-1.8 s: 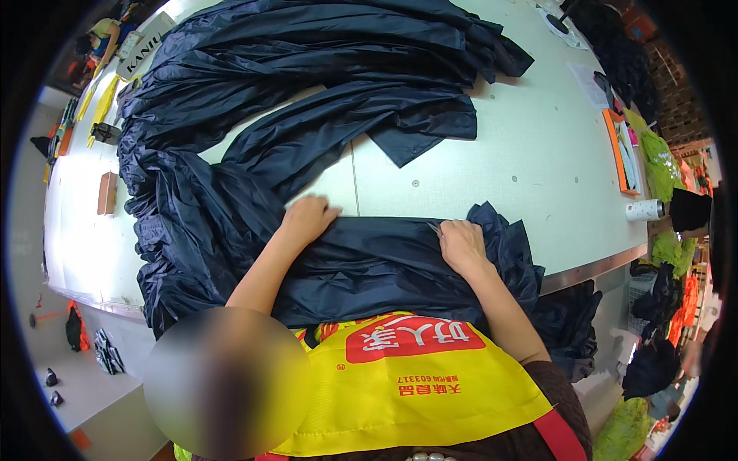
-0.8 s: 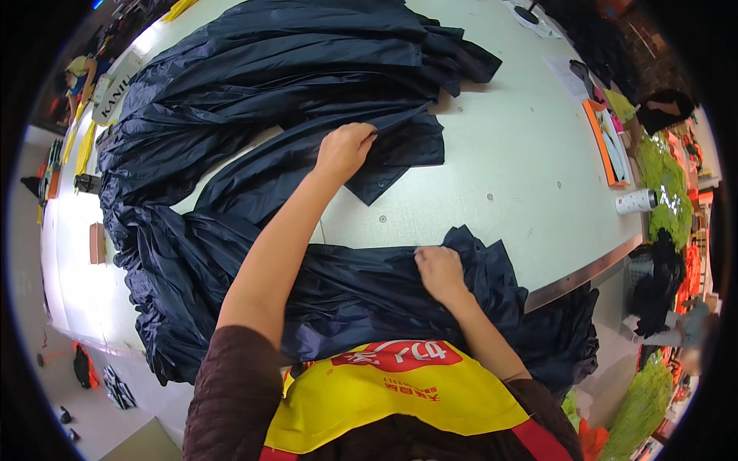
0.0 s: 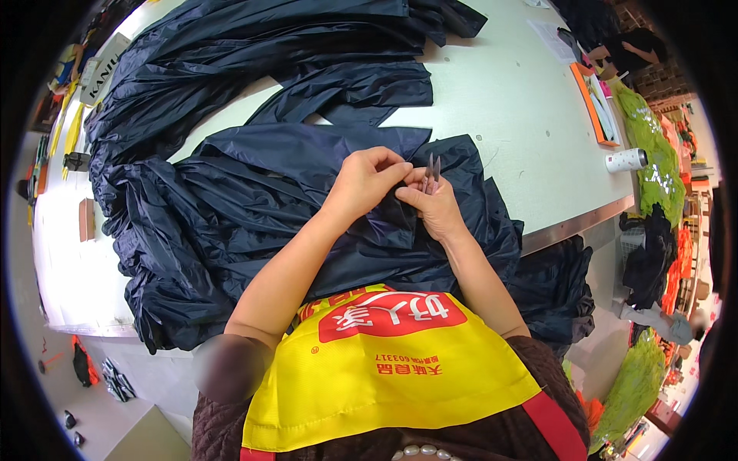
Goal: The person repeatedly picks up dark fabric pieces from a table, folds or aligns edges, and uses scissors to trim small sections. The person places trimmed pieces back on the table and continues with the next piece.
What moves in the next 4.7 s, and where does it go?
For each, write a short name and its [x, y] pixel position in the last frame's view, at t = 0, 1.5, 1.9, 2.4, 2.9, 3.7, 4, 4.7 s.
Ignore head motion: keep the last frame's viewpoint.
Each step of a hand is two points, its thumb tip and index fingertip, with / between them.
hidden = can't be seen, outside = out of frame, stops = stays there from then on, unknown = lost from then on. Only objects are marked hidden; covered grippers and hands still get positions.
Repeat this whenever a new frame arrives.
small thread snips: [432, 174] [383, 214] [415, 222] [422, 182] [427, 157] [412, 178] [435, 186] [393, 199]
dark navy rain trousers: [271, 159] [235, 189] [241, 182] [278, 193] [282, 125] [257, 187] [257, 185] [239, 203]
left hand: [405, 169]/[399, 163] [322, 198]/[337, 201] [346, 211]/[352, 208] [371, 209]/[350, 201] [340, 102]/[343, 86] [409, 249]/[371, 182] [308, 238]/[310, 216] [347, 282]/[303, 226]
right hand: [401, 191]/[403, 177] [358, 233]/[352, 199] [392, 236]/[394, 235] [404, 157]/[399, 147] [426, 156]/[416, 158] [382, 190]/[387, 193] [408, 193]/[410, 199] [356, 220]/[370, 208]

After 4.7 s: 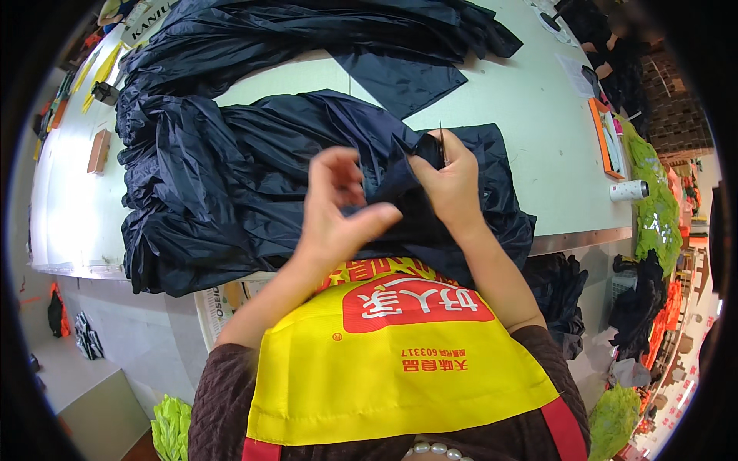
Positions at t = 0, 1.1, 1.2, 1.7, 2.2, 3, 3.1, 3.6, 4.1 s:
small thread snips: [442, 146] [496, 187] [497, 183] [501, 159] [470, 166] [438, 173] [435, 150] [438, 91] [438, 122]
dark navy rain trousers: [288, 133] [284, 140] [288, 138] [298, 136] [288, 137] [302, 158] stops
dark navy rain trousers: hidden hidden hidden hidden [275, 28] [280, 15] [292, 4] [300, 86] [321, 56]
left hand: [392, 208]/[356, 155] [365, 181]/[374, 186] [370, 179]/[380, 186] [412, 209]/[404, 197] [424, 183]/[421, 176] [292, 36]/[296, 31] [294, 30]/[295, 28] [262, 142]/[250, 147] [405, 123]/[395, 103]
right hand: [406, 158]/[419, 152] [458, 180]/[469, 159] [424, 194]/[432, 168] [462, 157]/[457, 161] [422, 166]/[419, 142] [438, 173]/[437, 179] [437, 142]/[436, 152] [418, 93]/[428, 97] [410, 133]/[410, 103]

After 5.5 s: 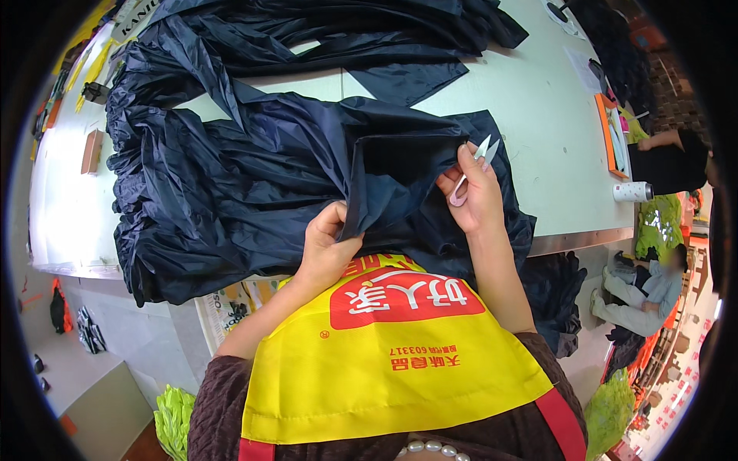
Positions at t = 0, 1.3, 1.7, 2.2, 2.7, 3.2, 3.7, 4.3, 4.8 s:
small thread snips: [474, 171] [444, 173] [455, 168] [467, 163] [421, 163] [386, 164] hidden hidden [473, 206]
dark navy rain trousers: [277, 129] [262, 136] [376, 135] [394, 141] [306, 115] [303, 62] [347, 78] [462, 98] [508, 150]
left hand: [362, 235]/[356, 224] [353, 151]/[362, 158] [361, 170]/[365, 169] [288, 105]/[279, 104] [295, 120]/[271, 127] [321, 110]/[318, 99] [375, 130]/[394, 122] [475, 146]/[459, 90] [274, 84]/[286, 70]
right hand: [464, 148]/[458, 145] [419, 179]/[409, 178] [394, 200]/[399, 188] [462, 166]/[460, 164] [377, 116]/[376, 117] [394, 169]/[394, 170] [490, 125]/[478, 115] [454, 131]/[460, 124] [479, 202]/[480, 188]

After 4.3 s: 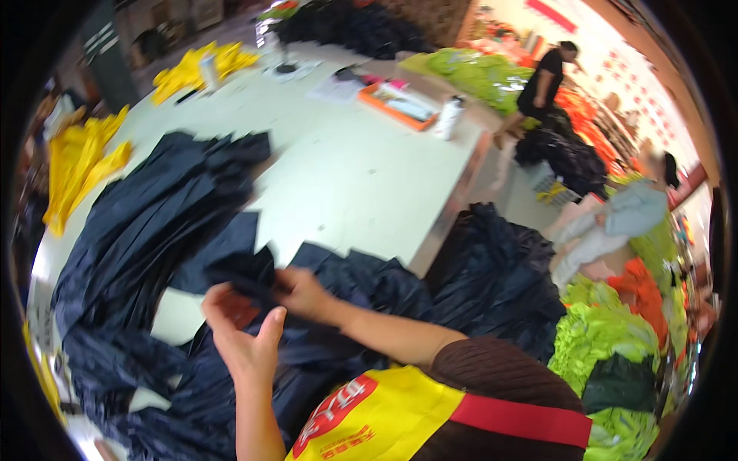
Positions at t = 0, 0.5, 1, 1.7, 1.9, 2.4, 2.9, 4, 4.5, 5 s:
small thread snips: hidden [332, 313] [321, 307] [320, 340] [316, 329] [325, 318] [334, 332] [340, 326] [341, 319] [351, 278]
dark navy rain trousers: [202, 352] [222, 348] [202, 363] [206, 359] [206, 358] [211, 354] [214, 348] [217, 355] [217, 353] [202, 365]
left hand: [270, 307]/[231, 287] [164, 372]/[161, 356] [259, 346]/[271, 348] [277, 352]/[294, 349] [277, 348]/[296, 345] [309, 348]/[317, 354] [299, 343]/[312, 340] [300, 345]/[313, 338] [306, 344]/[320, 338] [217, 321]/[213, 310]
right hand: [269, 291]/[269, 280] [333, 306]/[323, 298] [304, 327]/[303, 323] [303, 353]/[290, 344] [299, 342]/[296, 337] [306, 331]/[310, 327] [316, 345]/[305, 335] [349, 334]/[338, 316] [342, 336]/[335, 317] [350, 277]/[344, 272]

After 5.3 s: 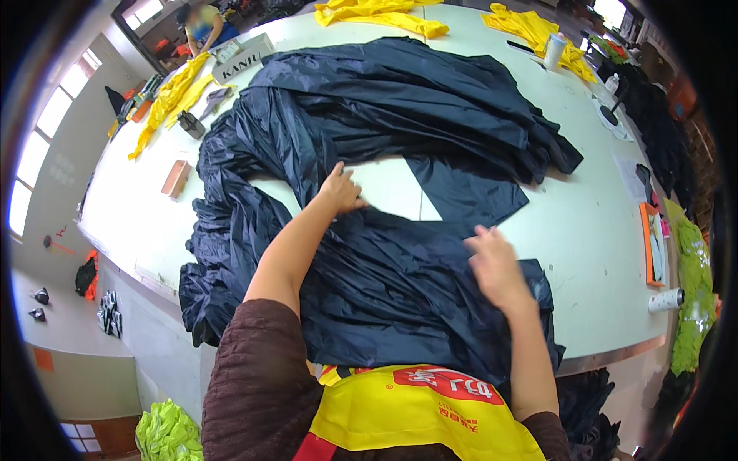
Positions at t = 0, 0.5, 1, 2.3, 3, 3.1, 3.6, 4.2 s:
small thread snips: [504, 319] [444, 299] [450, 294] [501, 323] [522, 306] [519, 304] [501, 333] hidden
dark navy rain trousers: [352, 230] [310, 267] [328, 246] stops
dark navy rain trousers: hidden [376, 113] [413, 106] [420, 218] [401, 234] [399, 236] [403, 240] [400, 204]
left hand: [363, 204]/[350, 193] [203, 223]/[225, 208] [423, 123]/[428, 102] [473, 282]/[482, 287] [453, 323]/[464, 322] [453, 319]/[464, 318] [459, 322]/[466, 322] [466, 307]/[469, 291]
right hand: [484, 261]/[481, 248] [446, 303]/[442, 290] [451, 299]/[449, 285] [485, 313]/[491, 308] [501, 309]/[500, 321] [500, 309]/[498, 317] [480, 328]/[485, 324] [513, 372]/[517, 369]

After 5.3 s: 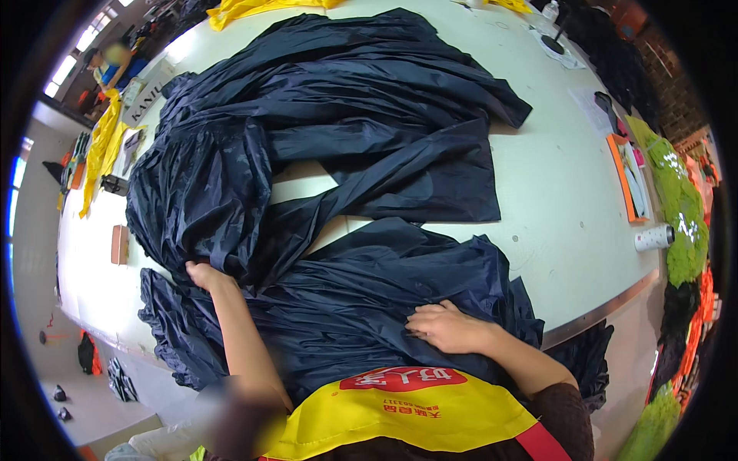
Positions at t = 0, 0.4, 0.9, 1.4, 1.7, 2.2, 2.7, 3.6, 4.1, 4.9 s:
small thread snips: [416, 333] [492, 183] [426, 305] [484, 304] [492, 310] [443, 349] [446, 336] [499, 287] [427, 271] [453, 303]
dark navy rain trousers: [254, 225] [264, 215] [271, 236] [271, 245] [267, 244] [272, 255] [272, 257] [270, 249] [246, 245] [304, 262]
left hand: [190, 256]/[201, 249] [345, 227]/[327, 201] [434, 281]/[428, 237] [372, 321]/[373, 300] [343, 345]/[339, 331] [376, 362]/[372, 356] [340, 332]/[354, 334] [321, 238]/[302, 222] [141, 263]/[148, 258] [317, 160]/[317, 147]
right hand: [425, 331]/[412, 325] [484, 184]/[494, 182] [421, 309]/[419, 296] [464, 298]/[483, 286] [471, 308]/[479, 300] [430, 354]/[435, 344] [428, 354]/[421, 338] [483, 294]/[491, 292] [427, 272]/[417, 255] [454, 302]/[448, 284]

